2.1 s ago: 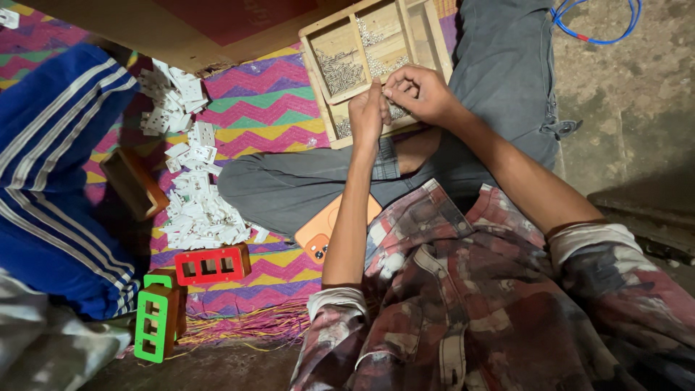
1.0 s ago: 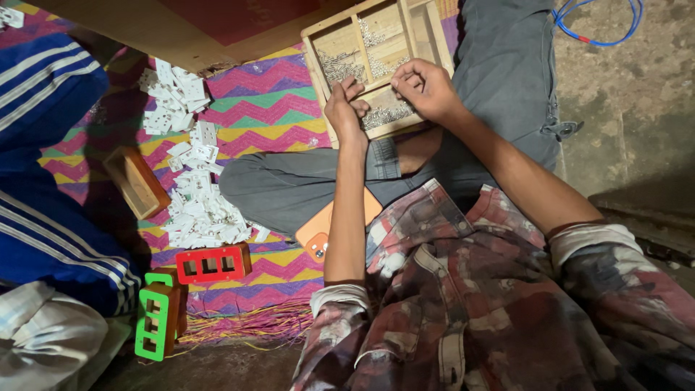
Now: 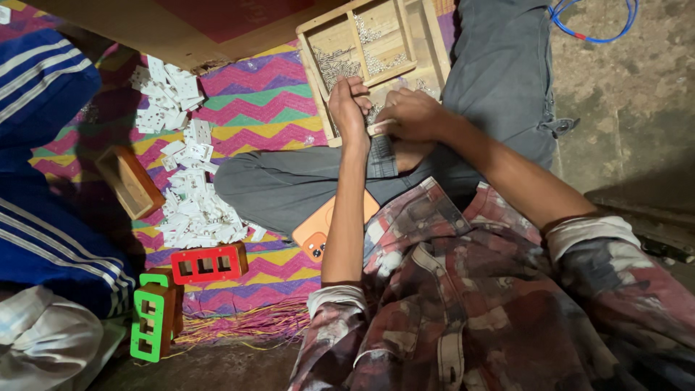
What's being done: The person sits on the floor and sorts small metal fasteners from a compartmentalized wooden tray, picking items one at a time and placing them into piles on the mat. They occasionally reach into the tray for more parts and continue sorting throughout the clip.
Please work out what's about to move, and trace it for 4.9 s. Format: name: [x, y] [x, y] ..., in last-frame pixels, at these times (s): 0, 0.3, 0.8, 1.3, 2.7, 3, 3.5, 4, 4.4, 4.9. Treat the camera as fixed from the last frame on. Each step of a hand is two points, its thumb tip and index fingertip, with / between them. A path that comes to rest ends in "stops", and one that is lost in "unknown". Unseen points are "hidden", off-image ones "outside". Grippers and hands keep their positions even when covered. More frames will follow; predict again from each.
left hand: [339, 78]/[359, 81] [341, 78]/[360, 83] [366, 78]/[373, 85] [377, 82]/[380, 80] [377, 84]/[373, 80] [377, 83]/[375, 81] [381, 83]/[381, 85] stops
right hand: [384, 133]/[382, 125] [388, 116]/[389, 117] [390, 103]/[388, 96] [388, 90]/[387, 84] [386, 85]/[386, 81] [386, 84]/[387, 78] [388, 82]/[384, 79] [389, 82]/[385, 75] stops

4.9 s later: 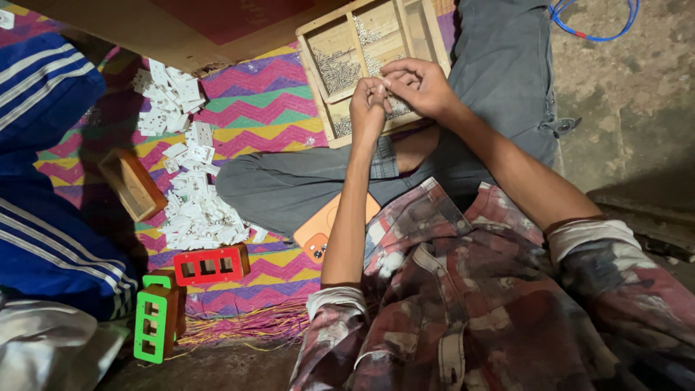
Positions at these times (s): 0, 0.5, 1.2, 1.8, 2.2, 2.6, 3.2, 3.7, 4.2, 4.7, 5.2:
left hand: [383, 84]/[385, 86] [381, 85]/[385, 87] [382, 85]/[385, 88] [383, 85]/[383, 89] [373, 76]/[383, 87] [370, 66]/[379, 82] [374, 62]/[383, 76] [339, 66]/[353, 68] [346, 75]/[359, 76] [349, 76]/[359, 80] [355, 73]/[367, 83]
right hand: [391, 82]/[386, 72] [392, 81]/[384, 73] [391, 81]/[384, 73] [390, 83]/[386, 78] [387, 83]/[387, 79] [386, 74]/[385, 70] [384, 72]/[385, 70] [400, 63]/[395, 66] [402, 59]/[396, 51] [387, 128]/[382, 123] [392, 116]/[391, 117]

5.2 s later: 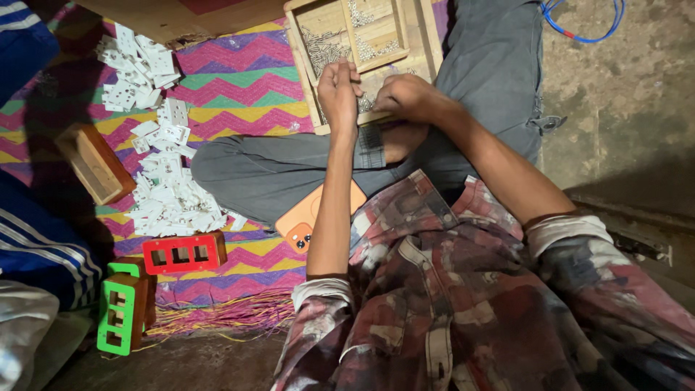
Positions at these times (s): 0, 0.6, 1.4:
small metal fastener: hidden [372, 71] [376, 56]
left hand: [342, 59]/[354, 70] [362, 66]/[363, 69] [378, 56]/[380, 57]
right hand: [378, 106]/[376, 107] [385, 80]/[378, 67] [381, 51]/[385, 40]

